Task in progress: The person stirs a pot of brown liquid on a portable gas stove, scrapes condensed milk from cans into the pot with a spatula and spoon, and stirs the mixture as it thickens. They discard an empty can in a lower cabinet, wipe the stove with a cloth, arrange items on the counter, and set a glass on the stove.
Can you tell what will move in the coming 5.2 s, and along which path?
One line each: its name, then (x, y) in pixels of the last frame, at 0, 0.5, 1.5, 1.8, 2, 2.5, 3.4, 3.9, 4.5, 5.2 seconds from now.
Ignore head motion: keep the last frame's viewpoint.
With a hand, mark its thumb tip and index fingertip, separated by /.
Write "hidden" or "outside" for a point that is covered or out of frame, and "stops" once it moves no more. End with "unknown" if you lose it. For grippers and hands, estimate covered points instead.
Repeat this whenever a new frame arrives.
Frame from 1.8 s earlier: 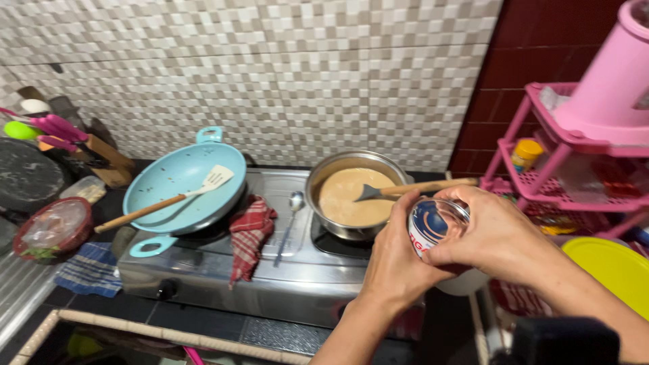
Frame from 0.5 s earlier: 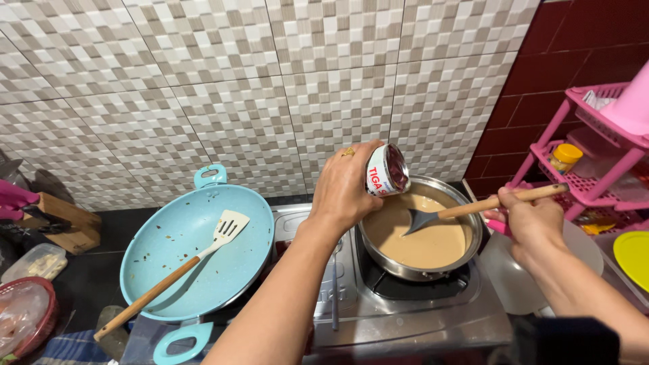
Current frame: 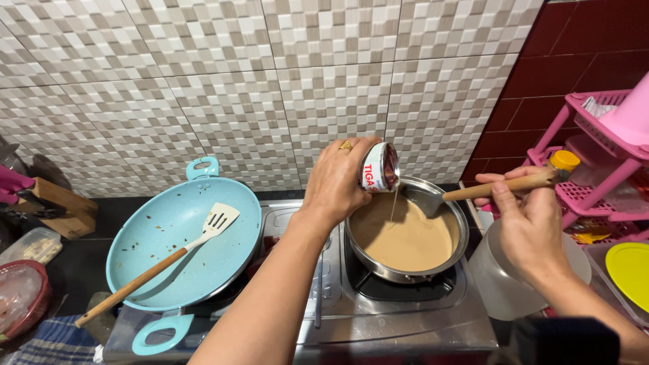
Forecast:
grey spatula with wooden handle: (479, 191) (476, 204) (459, 212) (473, 205) (478, 206) (479, 217) (476, 207) (483, 211) (483, 224) (486, 209)
right hand: (500, 182)/(509, 176) (495, 198)/(501, 190) (475, 210)/(492, 196) (483, 203)/(506, 194) (491, 201)/(512, 192) (502, 199)/(518, 190) (494, 199)/(512, 191) (501, 199)/(521, 192) stops

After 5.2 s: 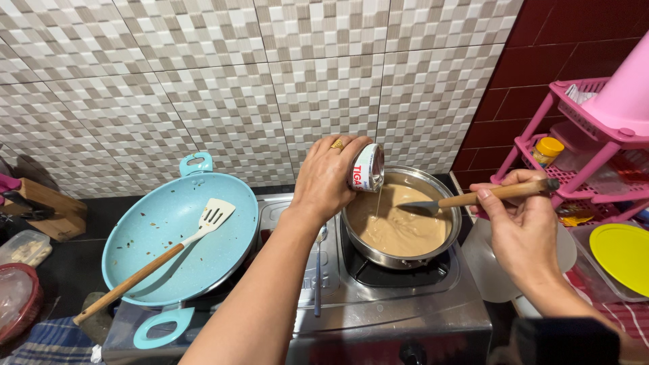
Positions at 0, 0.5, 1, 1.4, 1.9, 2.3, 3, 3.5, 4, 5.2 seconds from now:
grey spatula with wooden handle: (473, 198) (466, 197) (499, 205) (521, 173) (523, 163) (520, 171) (527, 182) (521, 171) (525, 184) (528, 156)
left hand: (353, 187)/(368, 141) (350, 188)/(368, 140) (352, 193)/(353, 137) (359, 194)/(351, 141) (361, 194)/(366, 140) (361, 192)/(368, 136) (369, 186)/(355, 131) (367, 187)/(367, 133) (372, 187)/(359, 134) (378, 190)/(362, 136)
right hand: (486, 190)/(505, 183) (479, 187)/(496, 181) (527, 186)/(551, 178) (573, 159)/(608, 161) (562, 150)/(598, 150) (552, 161)/(590, 151) (599, 158)/(626, 168) (587, 152)/(614, 155) (585, 161)/(612, 163) (612, 141)/(608, 138)

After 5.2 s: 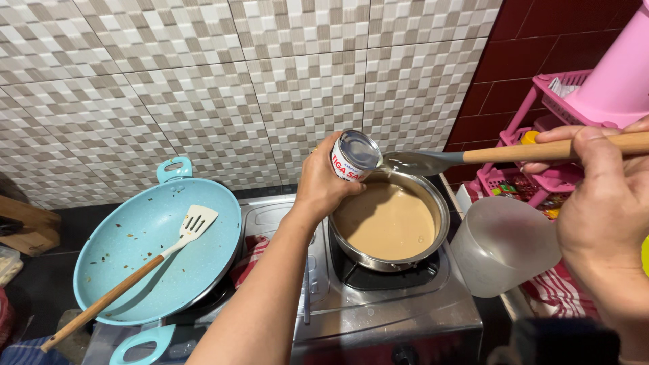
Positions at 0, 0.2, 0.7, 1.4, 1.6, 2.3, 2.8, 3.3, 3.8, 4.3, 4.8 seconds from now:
Tiga Sapi condensed milk can: (353, 158) (354, 158) (349, 157) (355, 159) (355, 158) (344, 167) (310, 183) (313, 205) (335, 225) (501, 275) outside
grey spatula with wooden handle: (512, 153) (514, 155) (515, 176) (517, 146) (520, 149) (523, 185) (447, 232) (468, 214) (464, 224) stops
left hand: (363, 190)/(345, 135) (361, 190)/(347, 135) (363, 187)/(340, 134) (369, 190)/(343, 136) (371, 188)/(343, 134) (365, 187)/(333, 142) (341, 196)/(310, 163) (347, 224)/(304, 177) (367, 250)/(328, 191) (536, 317)/(483, 227) outside
right hand: (595, 137)/(592, 134) (597, 138)/(598, 132) (585, 151)/(608, 148) (599, 121)/(599, 116) (607, 124)/(616, 115) (582, 151)/(608, 164) (458, 224)/(479, 215) (493, 199)/(517, 200) (494, 203)/(503, 211) (582, 247)/(556, 258) outside

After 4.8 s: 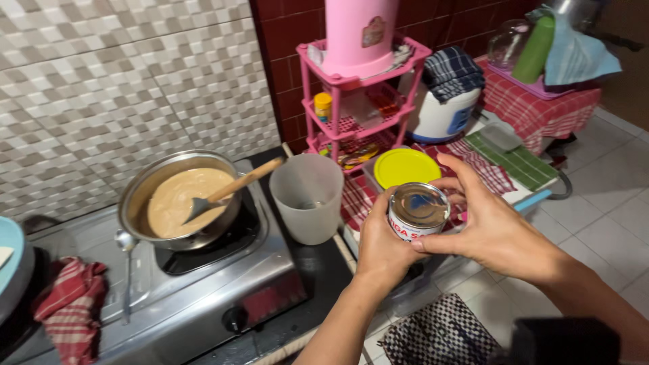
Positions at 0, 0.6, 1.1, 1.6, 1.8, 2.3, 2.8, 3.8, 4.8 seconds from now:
Tiga Sapi condensed milk can: (417, 217) (456, 212) (449, 209) (481, 174) (480, 169) (478, 180) hidden hidden hidden
grey spatula with wooden handle: (231, 189) (231, 189) (231, 189) (231, 189) (231, 189) (231, 189) (231, 189) (186, 164) (163, 144)
red checked cloth: (73, 304) (73, 304) (73, 304) (73, 304) (73, 304) (73, 304) (73, 304) (72, 263) (74, 268)
left hand: (443, 243)/(404, 187) (465, 245)/(446, 189) (436, 231)/(407, 174) (427, 190)/(411, 176) (435, 180)/(419, 169) (411, 170)/(395, 156) (208, 193)/(204, 182) (98, 288)/(83, 258) (105, 286)/(90, 264)
right hand: (421, 248)/(439, 156) (446, 234)/(484, 159) (440, 213)/(490, 169) (474, 181)/(508, 139) (474, 178)/(497, 136) (443, 158)/(460, 118) (283, 177)/(279, 156) (210, 141)/(217, 132) (187, 131)/(194, 120)

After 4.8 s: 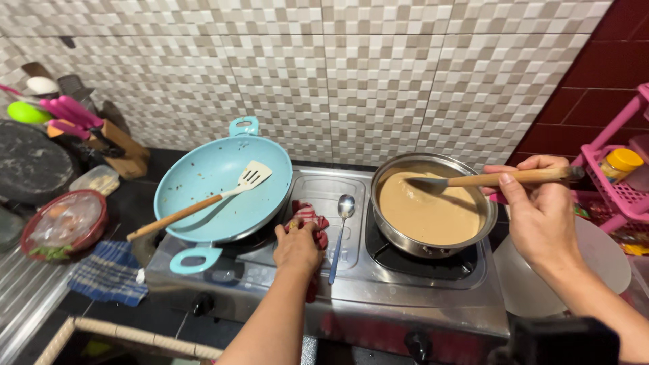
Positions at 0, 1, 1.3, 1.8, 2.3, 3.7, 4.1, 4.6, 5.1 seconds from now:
grey spatula with wooden handle: (487, 179) (469, 188) (452, 170) (499, 170) (510, 193) (488, 196) (494, 210) (513, 205) (501, 194)
red checked cloth: (309, 227) (311, 218) stops
left hand: (323, 256)/(318, 229) (313, 235)/(320, 221) (313, 235)/(320, 220) (315, 234)/(321, 221) (317, 234)/(322, 222) (318, 233)/(324, 221) (320, 232)/(324, 221) (317, 234)/(324, 218) (315, 234)/(323, 221)
right hand: (508, 173)/(522, 165) (512, 172)/(526, 163) (486, 160)/(499, 151) (538, 154)/(555, 148) (568, 156)/(581, 166) (542, 189)/(553, 189) (549, 195)/(563, 200) (591, 197)/(603, 202) (557, 188)/(564, 191)

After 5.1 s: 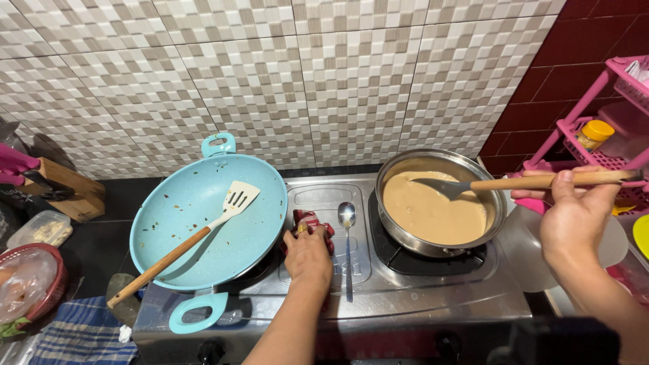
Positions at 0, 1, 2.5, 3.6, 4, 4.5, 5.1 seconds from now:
grey spatula with wooden handle: (517, 184) (511, 184) (492, 187) (526, 198) (539, 185) (550, 185) (558, 191)
red checked cloth: (312, 230) (313, 230) (313, 230) (315, 228) (316, 229) (325, 232) (350, 208)
left hand: (321, 250)/(326, 234) (323, 250)/(327, 235) (324, 249)/(329, 235) (321, 256)/(325, 230) (329, 250)/(327, 235) (327, 258)/(323, 226) (357, 208)/(345, 194)
right hand: (568, 170)/(575, 171) (563, 158)/(570, 160) (539, 166)/(546, 164) (597, 186)/(604, 186) outside/(630, 192) outside/(645, 196) outside/(645, 205)

